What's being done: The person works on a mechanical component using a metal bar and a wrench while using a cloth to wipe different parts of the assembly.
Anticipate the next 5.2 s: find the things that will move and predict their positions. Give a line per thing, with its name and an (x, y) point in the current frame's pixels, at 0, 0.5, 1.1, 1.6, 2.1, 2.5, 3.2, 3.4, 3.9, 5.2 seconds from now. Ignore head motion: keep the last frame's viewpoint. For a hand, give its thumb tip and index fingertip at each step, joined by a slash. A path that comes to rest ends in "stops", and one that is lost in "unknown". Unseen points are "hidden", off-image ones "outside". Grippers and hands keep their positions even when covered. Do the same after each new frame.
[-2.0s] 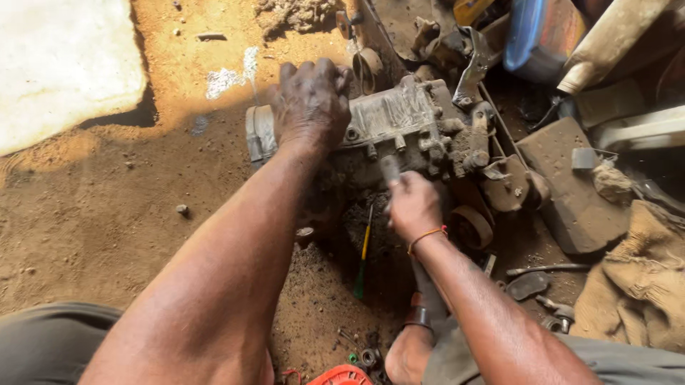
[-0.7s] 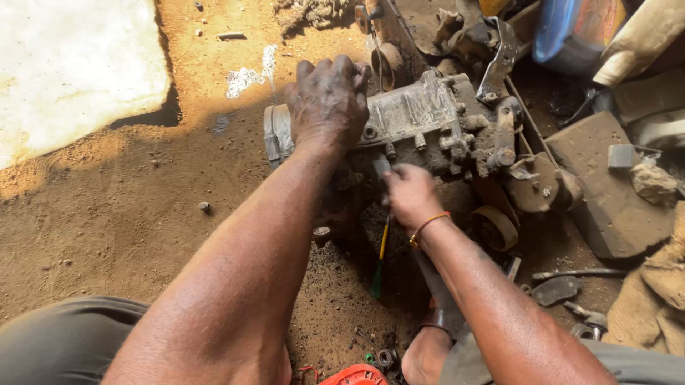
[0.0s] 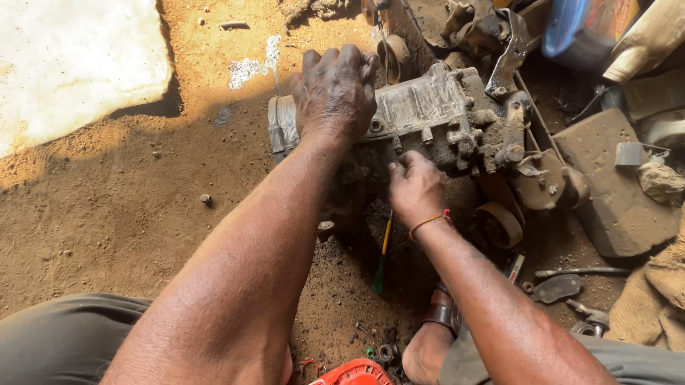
long flat metal bar (saw blade): (445, 257) (389, 153) (381, 166) (379, 161) (392, 150) (379, 152) (380, 149) (525, 230) (494, 214) (511, 226)
right hand: (389, 163)/(395, 164) (393, 162)/(398, 161) (384, 177)/(395, 160) (386, 166)/(388, 154) (403, 158)/(404, 148) (392, 160)/(393, 152) (390, 157)/(396, 148) (389, 160)/(393, 151) (385, 168)/(390, 153) (415, 196)/(411, 189)

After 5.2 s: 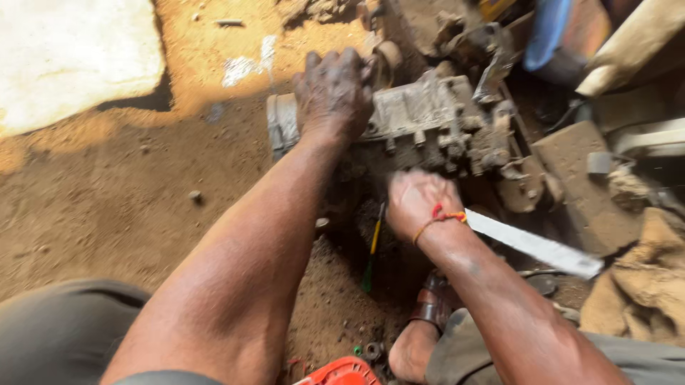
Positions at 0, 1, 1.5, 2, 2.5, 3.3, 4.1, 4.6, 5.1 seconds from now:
long flat metal bar (saw blade): (495, 229) (486, 246) (492, 251) (410, 173) (411, 163) (402, 160) (400, 160) (468, 247) (389, 245)
left hand: (360, 90)/(352, 72) (359, 93)/(352, 78) (365, 85)/(350, 83) (365, 79)/(348, 80) (365, 87)/(353, 76) (360, 87)/(350, 80) (366, 80)/(351, 82) stops
right hand: (405, 199)/(401, 193) (418, 194)/(407, 178) (422, 189)/(418, 174) (420, 189)/(419, 171) (412, 175)/(415, 161) (407, 177)/(413, 174) (405, 175)/(410, 166) (407, 167)/(413, 155) (400, 163)/(413, 157)

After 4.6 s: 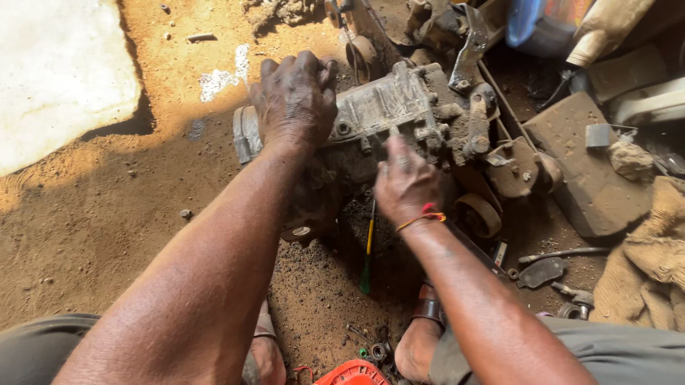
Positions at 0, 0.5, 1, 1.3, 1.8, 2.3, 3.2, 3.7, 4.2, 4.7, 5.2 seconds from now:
long flat metal bar (saw blade): (460, 235) (381, 240) (383, 239) (412, 237) (406, 242) (417, 254) hidden hidden hidden hidden hidden
left hand: (331, 76)/(316, 78) (334, 74)/(319, 78) (333, 86)/(320, 77) (329, 83)/(316, 80) (331, 81)/(316, 81) (329, 86)/(316, 84) (334, 88)/(319, 82) (327, 91)/(320, 79) stops
right hand: (389, 158)/(393, 146) (384, 155)/(397, 147) (377, 146)/(374, 149) (373, 149)/(369, 153) (373, 157)/(377, 162) (381, 164)/(385, 152) (378, 160)/(382, 152) (381, 166)/(383, 153) stops

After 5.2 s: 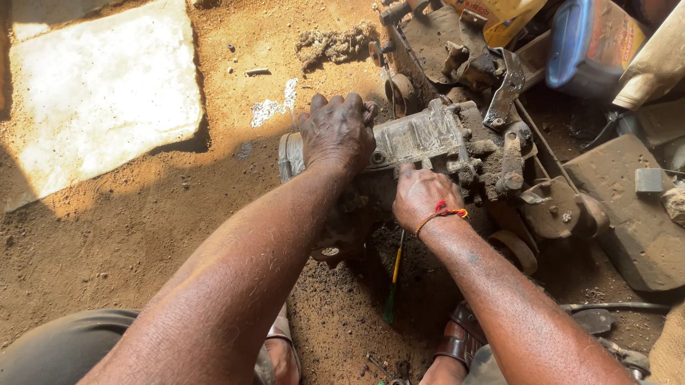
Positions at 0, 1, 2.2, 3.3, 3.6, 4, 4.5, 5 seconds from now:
long flat metal bar (saw blade): hidden (453, 272) (450, 264) (533, 303) (440, 204) (469, 208) (488, 190) (458, 250)
right hand: (413, 195)/(413, 181) (416, 190)/(420, 176) (411, 174)/(402, 183) (461, 198)/(461, 211) (443, 213)/(456, 211) (467, 224)/(482, 209) (498, 211)/(514, 214) (465, 263)/(463, 253)

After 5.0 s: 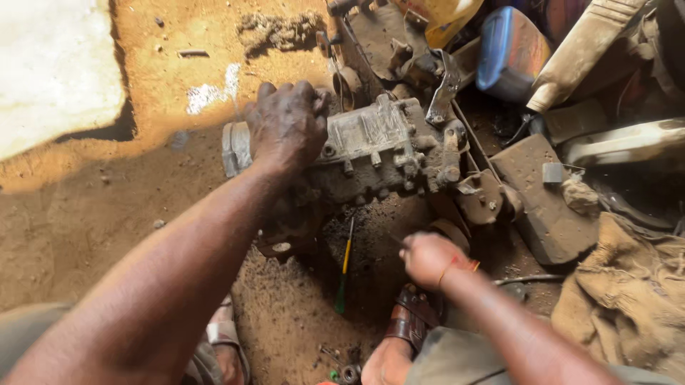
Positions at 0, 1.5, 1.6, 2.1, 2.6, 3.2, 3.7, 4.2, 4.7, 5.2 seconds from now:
long flat metal bar (saw blade): (400, 242) (428, 195) (411, 189) (409, 197) (377, 229) (414, 186) (412, 186) (427, 284) (410, 286) (475, 246)
left hand: (319, 113)/(309, 103) (328, 107)/(319, 102) (318, 110)/(311, 109) (323, 120)/(314, 103) (317, 118)/(311, 105) (322, 109)/(318, 99) (317, 117)/(315, 106) (321, 120)/(316, 106) (328, 114)/(315, 99) (347, 126)/(337, 116)
right hand: (407, 254)/(405, 245) (429, 220)/(435, 215) (428, 209)/(435, 205) (417, 208)/(429, 205) (384, 235)/(392, 233) (406, 207)/(412, 208) (411, 199)/(418, 207) (382, 210)/(391, 219) (371, 204)/(378, 207) (455, 159)/(445, 174)

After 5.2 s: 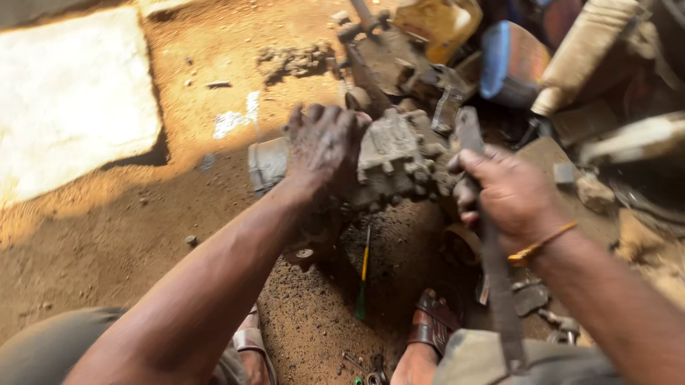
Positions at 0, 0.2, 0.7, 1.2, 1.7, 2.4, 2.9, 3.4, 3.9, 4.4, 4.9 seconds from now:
long flat metal bar (saw blade): (490, 241) (514, 231) (537, 195) (556, 199) (565, 205) (517, 207) (427, 132) (361, 277) (316, 159) (259, 145) (266, 151)
dirty pinkish cloth rag: hidden (398, 145) (376, 202) (409, 190) (398, 157) (416, 177) (387, 257) (363, 186) (415, 156) (360, 122) (359, 115)
left hand: (362, 129)/(353, 120) (395, 151)/(400, 137) (359, 224)/(356, 211) (389, 211)/(411, 187) (389, 195)/(405, 150) (398, 188)/(405, 143) (408, 233)/(395, 226) (332, 150)/(353, 178) (299, 108)/(296, 106) (316, 115)/(316, 100) (321, 110)/(316, 102)
right hand: (467, 157)/(458, 171) (493, 136)/(478, 157) (539, 90)/(513, 112) (570, 84)/(536, 111) (577, 85)/(543, 108) (474, 131)/(463, 139) (431, 169)/(430, 160) (363, 206)/(350, 177) (441, 138)/(437, 136) (348, 159)/(340, 149) (348, 140)/(346, 124)

